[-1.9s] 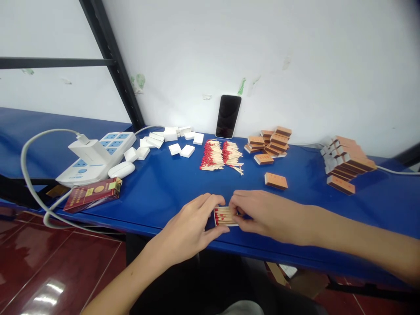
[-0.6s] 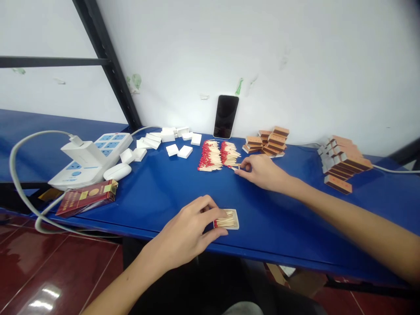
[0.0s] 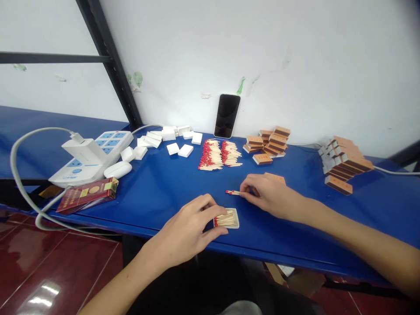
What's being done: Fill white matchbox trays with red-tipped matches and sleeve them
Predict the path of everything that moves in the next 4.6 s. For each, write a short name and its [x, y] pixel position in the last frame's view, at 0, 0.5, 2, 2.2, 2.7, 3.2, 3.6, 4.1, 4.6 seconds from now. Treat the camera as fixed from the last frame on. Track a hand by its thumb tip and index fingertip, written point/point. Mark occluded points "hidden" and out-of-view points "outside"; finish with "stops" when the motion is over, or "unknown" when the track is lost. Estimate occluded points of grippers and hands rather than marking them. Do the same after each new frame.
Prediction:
small bunch of red-tipped matches: hidden hidden [233, 164] [234, 173] [238, 194] [225, 212] hidden hidden hidden
single red-tipped match: hidden hidden hidden [231, 168] [238, 183] [238, 183] [238, 183] [237, 181] [236, 165]
left hand: [225, 230]/[228, 219] [226, 230]/[227, 208] [227, 228]/[228, 209] [227, 228]/[228, 210] [225, 229]/[228, 208] [226, 229]/[229, 207] [226, 231]/[225, 223] [226, 231]/[235, 212] [225, 229]/[231, 206]
right hand: [242, 192]/[244, 197] [244, 199]/[248, 205] [240, 164]/[239, 169] [241, 172]/[241, 176] [245, 195]/[253, 201] [238, 213]/[242, 220] [228, 216]/[234, 224] [236, 194]/[238, 197] [242, 165]/[241, 163]

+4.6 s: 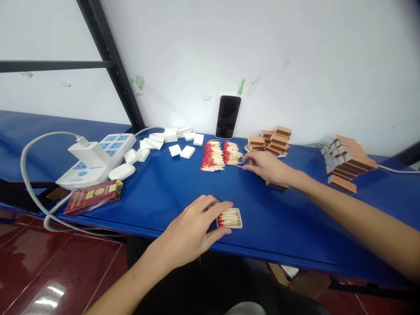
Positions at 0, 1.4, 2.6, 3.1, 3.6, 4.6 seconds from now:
white matchbox tray: [230, 218] [229, 219] [229, 213] [219, 219] hidden hidden
orange matchbox sleeve: [278, 185] [278, 185] [251, 215] [233, 219] [257, 220] [348, 176]
left hand: [228, 229]/[233, 206] [228, 230]/[222, 218] [226, 225]/[231, 215] [227, 231]/[233, 213] [229, 229]/[232, 209] [190, 159]/[192, 150]
right hand: [244, 166]/[242, 163] [230, 207]/[235, 211] [254, 226]/[243, 208] [235, 231]/[228, 218] [259, 232]/[250, 215] [347, 185]/[344, 178]

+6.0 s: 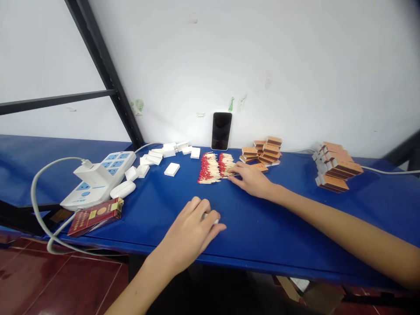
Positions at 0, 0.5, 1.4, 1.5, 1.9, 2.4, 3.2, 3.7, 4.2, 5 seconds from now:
white matchbox tray: [211, 219] [207, 227] [216, 235] [216, 236] [216, 235] [215, 236] [216, 235] [226, 235] stops
bunch of red-tipped matches: [228, 173] [237, 192] [237, 210] stops
bunch of red-tipped matches: hidden hidden hidden hidden [230, 176] [231, 179] [236, 194] stops
left hand: [222, 224]/[218, 224] [216, 245]/[231, 226] [210, 246]/[225, 217] [210, 246]/[225, 218] [210, 247]/[225, 219] [210, 248]/[226, 221] [215, 244]/[224, 226] [224, 247]/[229, 226] stops
right hand: [230, 177]/[228, 175] [241, 193]/[240, 195] [245, 186]/[236, 178] [239, 183]/[231, 173] [232, 181]/[225, 174] [234, 184]/[230, 186] [252, 205]/[246, 203] [251, 210]/[255, 214] [245, 218]/[245, 217] [245, 214]/[240, 215]

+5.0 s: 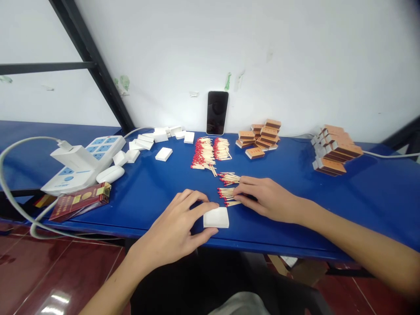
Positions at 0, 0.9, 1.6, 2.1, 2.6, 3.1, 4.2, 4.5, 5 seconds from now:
right hand: [237, 198]/[233, 198] [233, 208]/[238, 212] [236, 195]/[233, 199] [229, 195]/[228, 198] [231, 198]/[239, 202] [220, 218]/[226, 223] [221, 179]/[211, 180] [216, 183]/[215, 185] [222, 212]/[225, 213]

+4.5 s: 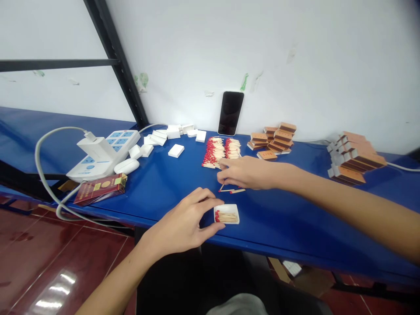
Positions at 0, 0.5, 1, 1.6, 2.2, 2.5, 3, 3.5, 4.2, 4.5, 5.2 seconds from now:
bunch of red-tipped matches: [239, 178] [239, 178] [239, 178] [246, 178] [250, 181] [250, 181] [251, 180] [248, 178] [239, 176] [243, 177] [245, 176]
few red-tipped matches: hidden hidden [238, 198] [250, 190] [266, 204] [264, 204] [261, 200] hidden hidden hidden hidden
left hand: [223, 226]/[228, 207] [223, 224]/[226, 208] [216, 198]/[225, 189] [239, 183]/[236, 186] [245, 183]/[242, 185] [245, 184]/[244, 188] [244, 183]/[244, 187] [235, 187]/[234, 187] [230, 198]/[230, 195] [236, 182]/[237, 182] [235, 179]/[238, 183]
right hand: [227, 182]/[225, 185] [234, 210]/[236, 212] [244, 195]/[246, 199] [256, 189]/[254, 189] [271, 203]/[277, 209] [271, 204]/[273, 208] [269, 203]/[269, 206] [235, 212]/[235, 212] [250, 183]/[247, 184] [251, 184]/[249, 186] [254, 188]/[247, 187]

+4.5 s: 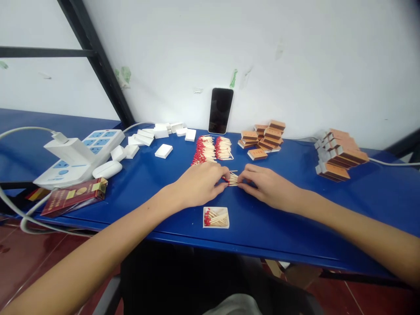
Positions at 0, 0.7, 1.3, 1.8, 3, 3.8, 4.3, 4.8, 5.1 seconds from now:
white matchbox tray: [216, 217] [216, 217] [216, 217] [216, 217] [222, 221] stops
few red-tipped matches: hidden [236, 189] [244, 199] [241, 198] hidden hidden hidden hidden hidden
left hand: [226, 184]/[227, 183] [225, 181]/[229, 184] [224, 186]/[220, 190] [211, 217]/[205, 223] [218, 233]/[215, 218] [217, 233]/[221, 217] [220, 234]/[220, 220] [219, 233]/[221, 218] [218, 234]/[215, 224]
right hand: [242, 185]/[239, 187] [244, 188]/[238, 188] [252, 202]/[256, 205] [247, 201]/[248, 198] [224, 214]/[230, 221] [222, 226]/[222, 218] [222, 222]/[224, 221] [224, 226]/[225, 220] [226, 228]/[228, 232]

